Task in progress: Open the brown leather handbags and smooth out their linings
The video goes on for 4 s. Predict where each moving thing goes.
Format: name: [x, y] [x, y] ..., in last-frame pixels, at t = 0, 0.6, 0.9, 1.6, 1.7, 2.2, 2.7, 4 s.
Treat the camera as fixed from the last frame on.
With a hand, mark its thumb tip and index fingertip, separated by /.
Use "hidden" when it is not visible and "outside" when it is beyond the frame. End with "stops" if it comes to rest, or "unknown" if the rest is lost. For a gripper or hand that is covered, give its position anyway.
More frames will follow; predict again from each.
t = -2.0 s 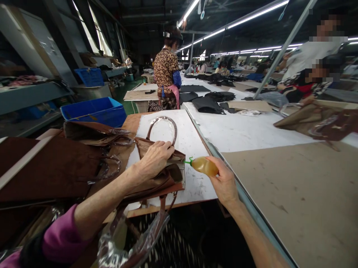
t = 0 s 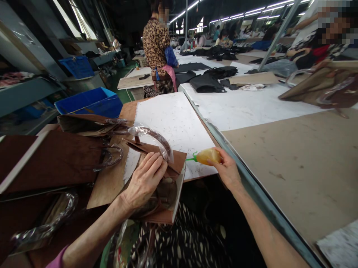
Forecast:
glue bottle with green nozzle: [208, 157] [210, 166] [212, 168] [212, 184] [212, 188] [214, 205] [216, 208] [208, 194]
right hand: [210, 159]/[212, 149] [212, 167]/[215, 157] [215, 169]/[217, 160] [215, 186]/[215, 173] [215, 190]/[215, 175] [219, 209]/[217, 189] [222, 211]/[220, 194] [215, 198]/[210, 184]

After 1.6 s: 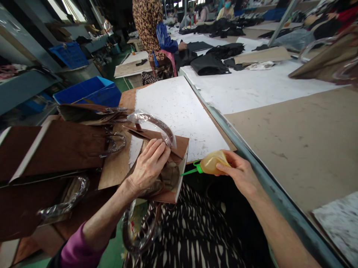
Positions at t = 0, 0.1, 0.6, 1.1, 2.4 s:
glue bottle with green nozzle: [214, 163] [214, 166] [216, 181] [218, 183] [210, 171]
right hand: [216, 164]/[217, 153] [217, 167]/[217, 155] [220, 184]/[219, 167] [224, 185]/[221, 171] [217, 175]/[212, 162]

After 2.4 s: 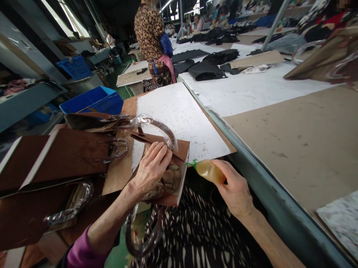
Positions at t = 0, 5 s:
brown leather handbag: [162, 171] [167, 149]
left hand: [165, 161]/[173, 153] [194, 133]/[183, 121]
right hand: [217, 174]/[211, 162] [186, 172]/[181, 168]

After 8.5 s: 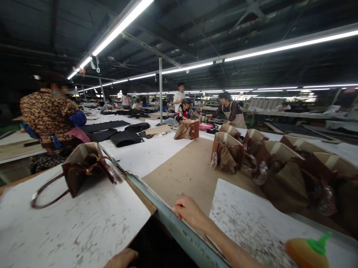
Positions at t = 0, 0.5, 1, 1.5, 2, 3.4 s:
brown leather handbag: [187, 130] [187, 130] [187, 130] [187, 129] [186, 129] [74, 260]
right hand: [176, 210]/[179, 218] [181, 169]/[181, 170] [186, 139]/[186, 140] unknown

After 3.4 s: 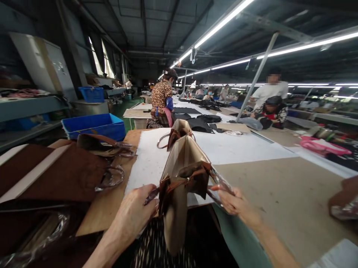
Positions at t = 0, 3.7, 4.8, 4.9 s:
brown leather handbag: [183, 186] [187, 180] [195, 194] [195, 193]
left hand: [154, 200]/[156, 201] [169, 153]/[175, 138] [192, 155]/[197, 153] [190, 155]/[196, 153]
right hand: [218, 193]/[211, 192] [209, 178]/[203, 167] [218, 178]/[211, 169] [218, 178]/[210, 169]

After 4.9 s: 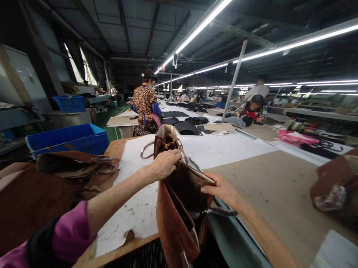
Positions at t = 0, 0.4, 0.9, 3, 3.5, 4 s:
brown leather handbag: [183, 208] [181, 207] [181, 211] hidden [188, 212] [188, 215]
left hand: [173, 166]/[179, 163] [169, 169]/[169, 169] [168, 172]/[166, 173] unknown

